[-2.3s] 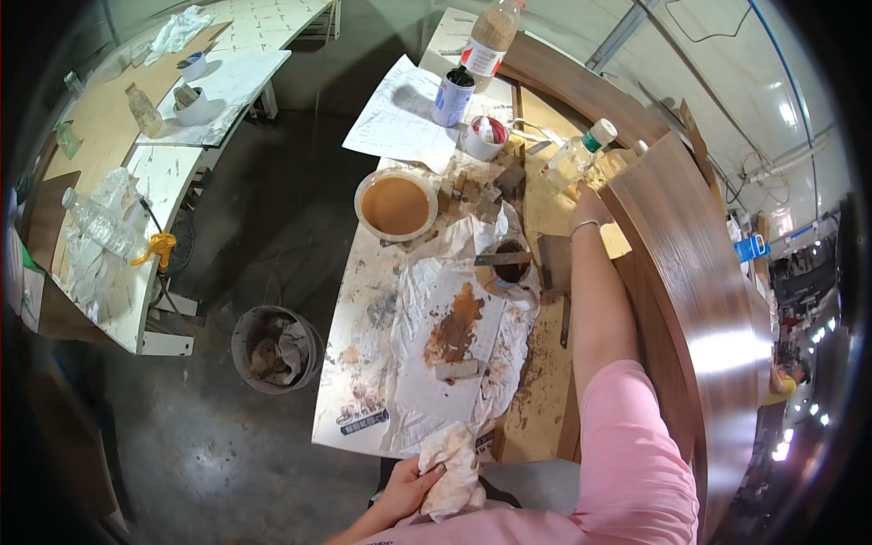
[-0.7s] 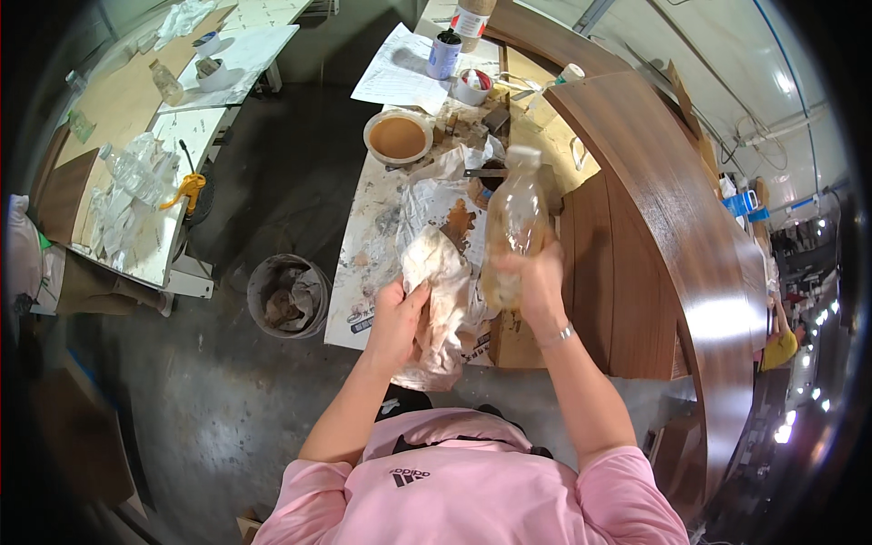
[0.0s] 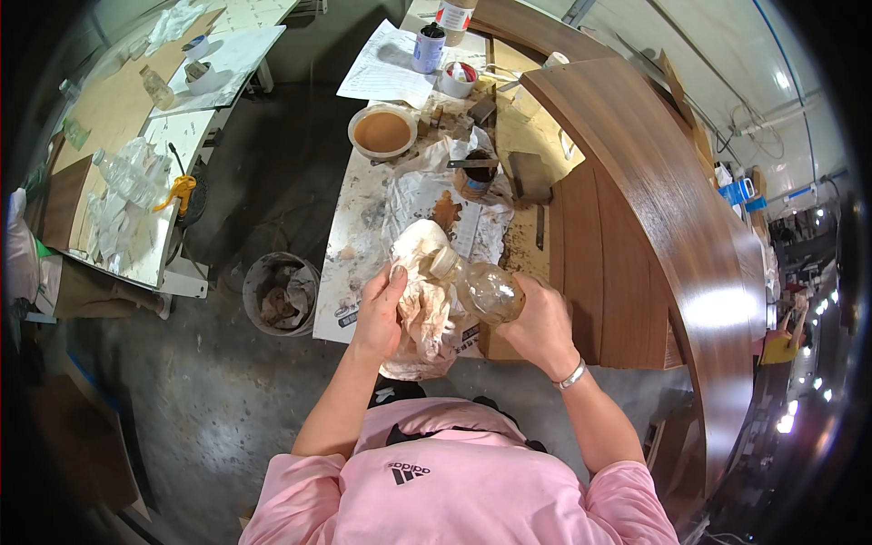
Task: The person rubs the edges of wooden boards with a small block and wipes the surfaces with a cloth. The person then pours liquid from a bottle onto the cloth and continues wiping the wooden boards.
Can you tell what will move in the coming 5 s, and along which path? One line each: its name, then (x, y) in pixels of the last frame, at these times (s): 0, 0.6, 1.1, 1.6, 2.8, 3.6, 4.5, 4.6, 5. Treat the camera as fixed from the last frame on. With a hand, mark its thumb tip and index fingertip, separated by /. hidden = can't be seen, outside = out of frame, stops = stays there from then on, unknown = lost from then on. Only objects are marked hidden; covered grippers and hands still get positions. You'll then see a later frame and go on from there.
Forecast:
stained white cloth: (422, 300) (409, 299) (393, 343) (437, 340) (611, 224) (694, 397) (707, 469) (708, 461) (687, 443)
clear bottle of yellowish liquid with white cap: (484, 289) (466, 272) (368, 163) stops
large glossy brown wooden board: (674, 225) (674, 225) (674, 225) (674, 225) (644, 258) (674, 322) (679, 336) stops
left hand: (400, 269)/(418, 254) (384, 283)/(401, 268) (366, 346)/(382, 326) (412, 322)/(427, 290) (611, 280)/(634, 248) (665, 439)/(690, 420) (680, 492)/(701, 487) (674, 492)/(699, 479) (672, 459)/(687, 450)
right hand: (509, 319)/(513, 286) (484, 310)/(493, 271) (351, 195)/(369, 149) (450, 279)/(458, 244) (681, 393)/(705, 372) (707, 484)/(708, 485) (699, 490)/(699, 471) (699, 494)/(699, 473) (700, 484)/(702, 471)

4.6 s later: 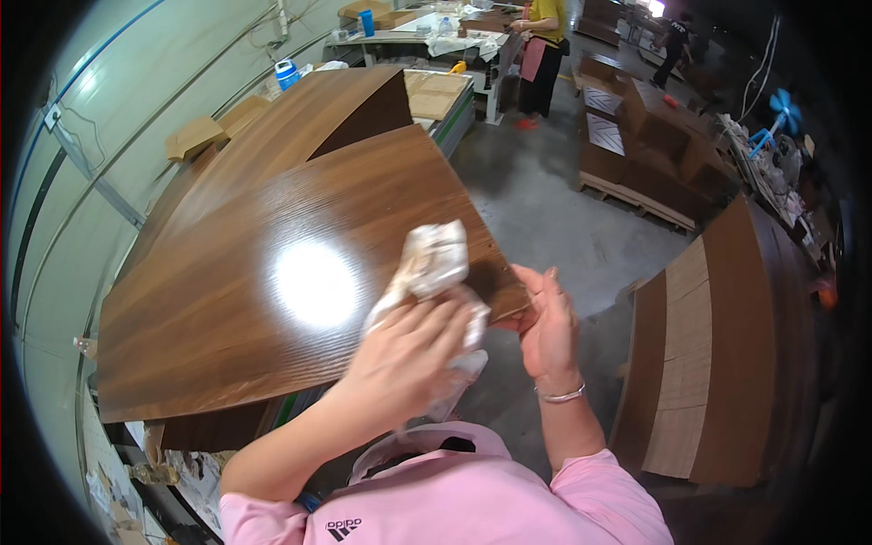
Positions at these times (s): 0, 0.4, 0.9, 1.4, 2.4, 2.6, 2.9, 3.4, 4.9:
stained white cloth: (429, 283) (324, 368) (236, 405) (228, 403) (239, 420) (263, 419) (224, 448) (220, 461) (232, 498)
large glossy brown wooden board: (293, 272) (298, 275) (278, 298) (274, 300) (272, 302) (277, 297) (169, 304) stops
left hand: (454, 378)/(464, 308) (343, 399)/(332, 374) (246, 419)/(231, 384) (281, 412)/(281, 377) (278, 411)/(276, 367) (240, 425)/(234, 379) (165, 425)/(160, 387) (191, 451)/(182, 424) (248, 502)/(211, 468)
right hand: (554, 268)/(504, 264) (518, 274)/(499, 258) (534, 263)/(520, 250) (533, 262)/(519, 246) (538, 258)/(522, 245) (546, 259)/(531, 245) (555, 279)/(547, 260) (232, 451)/(235, 453) (215, 482)/(217, 479)

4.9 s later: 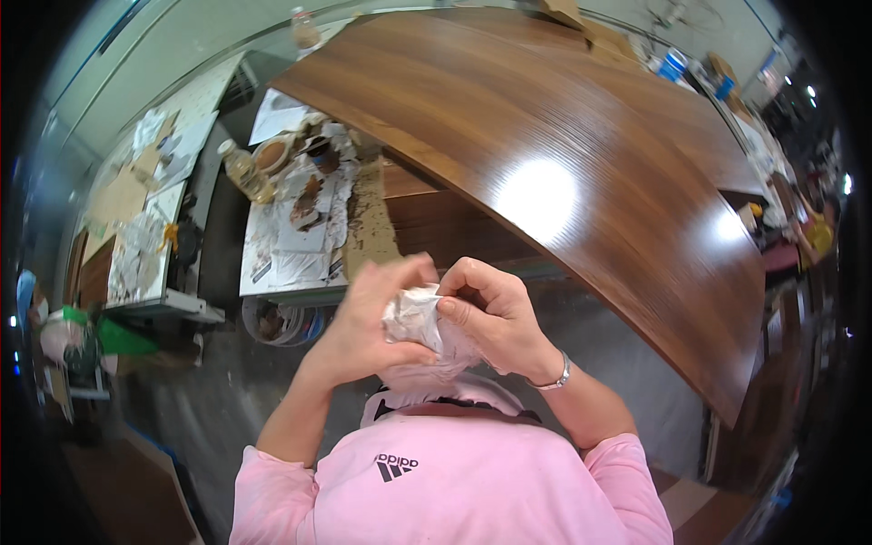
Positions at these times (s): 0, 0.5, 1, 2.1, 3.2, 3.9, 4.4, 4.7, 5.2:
stained white cloth: (425, 334) (316, 302) (264, 282) (266, 253) (244, 280) (372, 141) (385, 140) (542, 247) (548, 220)
clear bottle of yellowish liquid with white cap: (247, 173) (247, 173) (268, 165) (276, 214) (263, 173) (249, 178) stops
large glossy brown wooden board: (559, 163) (559, 163) (559, 163) (559, 163) (559, 163) (559, 163) (553, 198) (554, 201) (570, 220)
left hand: (435, 352)/(428, 277) (299, 294)/(310, 275) (254, 291)/(262, 278) (244, 244)/(257, 232) (221, 286)/(229, 269) (312, 110)/(353, 84) (437, 181)/(444, 155) (556, 298)/(580, 273) (556, 290)/(587, 271)
right hand: (436, 305)/(446, 305) (301, 240)/(304, 236) (259, 180)/(276, 154) (309, 217)/(302, 205) (259, 201)/(268, 171) (696, 381)/(706, 367) (745, 398)/(741, 382) (739, 397)/(738, 381) (737, 404)/(737, 379)

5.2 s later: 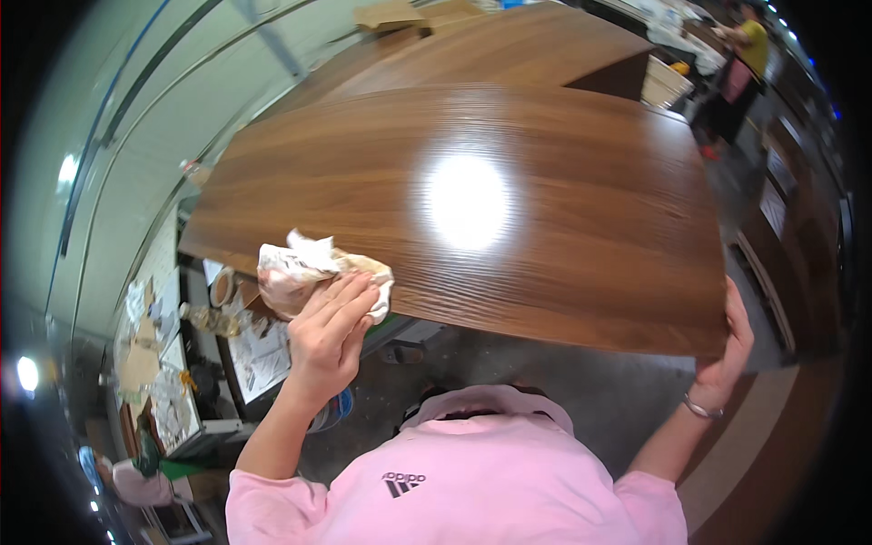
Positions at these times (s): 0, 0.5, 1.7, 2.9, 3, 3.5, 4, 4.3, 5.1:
stained white cloth: (316, 275) (611, 288) (631, 271) (288, 308) (432, 247) (549, 178) (617, 231) (605, 200) (622, 274)
large glossy brown wooden board: (466, 211) (492, 204) (502, 204) (472, 204) (490, 205) (490, 197) (489, 194) stops
left hand: (372, 319)/(382, 291) (625, 380)/(677, 354) (648, 368)/(688, 348) (279, 263)/(284, 235) (458, 222)/(477, 190) (591, 168)/(622, 172) (659, 281)/(684, 295) (655, 232)/(682, 228) (626, 338)/(647, 342)
right hand: (732, 302)/(719, 270) (734, 290)/(708, 269) (746, 290)/(700, 263) (719, 287)/(706, 264) (719, 295)/(710, 271) (706, 292)/(699, 266) (720, 283)/(700, 267) (726, 280)/(696, 267) (723, 282)/(693, 270)

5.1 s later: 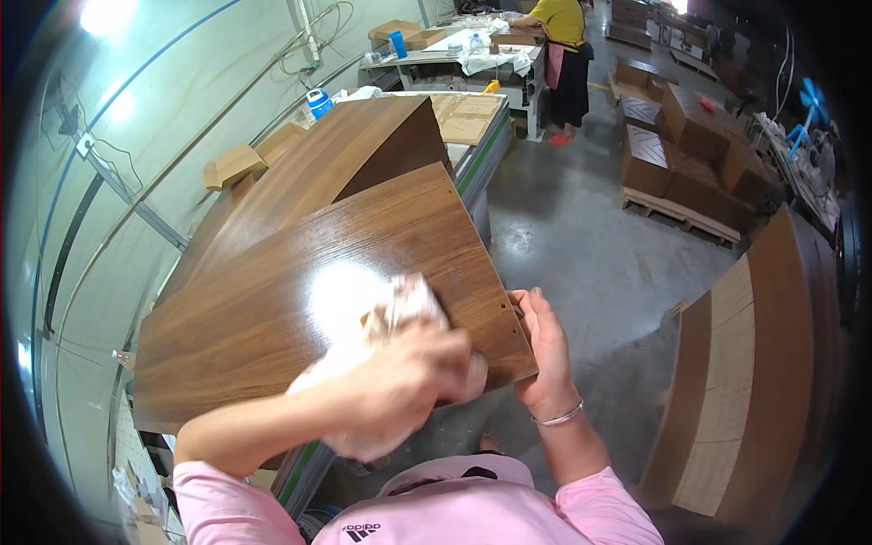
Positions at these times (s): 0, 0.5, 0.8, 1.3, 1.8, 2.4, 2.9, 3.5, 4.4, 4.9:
stained white cloth: (388, 354) (332, 368) (175, 467) (180, 453) (203, 440) (246, 483) (238, 464) stops
large glossy brown wooden board: (327, 307) (297, 332) (290, 334) (297, 324) (295, 324) (269, 309) (286, 275) (299, 301) (297, 307) (305, 302)
small gray sanding block: hidden hidden hidden hidden hidden (221, 486) (238, 478) (171, 444) (165, 440) (159, 439)
left hand: (434, 398)/(461, 392) (408, 421)/(417, 370) (200, 455)/(189, 428) (215, 447)/(205, 423) (249, 454)/(247, 434) (233, 472)/(232, 468) (240, 484)/(231, 478) (178, 445)/(165, 439) (168, 439)/(158, 435) (162, 438)/(156, 437)
right hand: (537, 288)/(501, 296) (528, 301)/(513, 285) (554, 274)/(536, 266) (576, 258)/(558, 254) (575, 256)/(556, 250) (569, 249)/(565, 249) (598, 218)/(604, 225) (594, 221)/(604, 239) (584, 229)/(590, 247) (603, 213)/(606, 227)

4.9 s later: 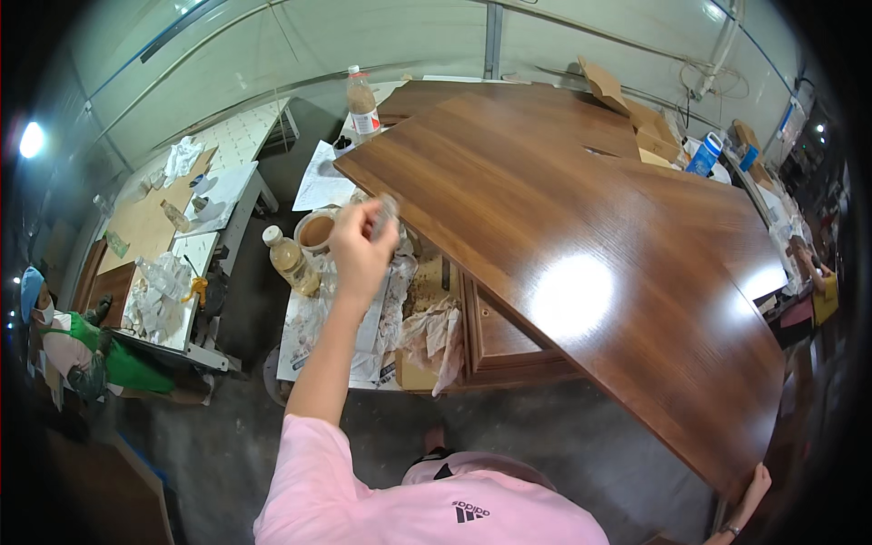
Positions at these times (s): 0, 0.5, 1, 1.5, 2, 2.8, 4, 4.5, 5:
large glossy brown wooden board: (579, 259) (581, 270) (579, 272) (579, 275) (586, 295) (584, 317) (630, 415) (633, 411) (631, 404)
small gray sanding block: (383, 217) (422, 241) (405, 226) (462, 322) (447, 291) (460, 305) (557, 507) (435, 316) (455, 323)
left hand: (391, 222)/(382, 210) (427, 247)/(423, 235) (414, 233)/(407, 220) (455, 309)/(451, 286) (451, 304)/(448, 282) (469, 324)/(465, 303) (541, 505)/(557, 501) (442, 325)/(448, 308) (461, 335)/(464, 315)
right hand: (761, 463)/(753, 470) (735, 507)/(730, 509) (732, 509)/(730, 509) (732, 509)/(726, 512) (715, 542)/outside outside outside/(679, 526) stops

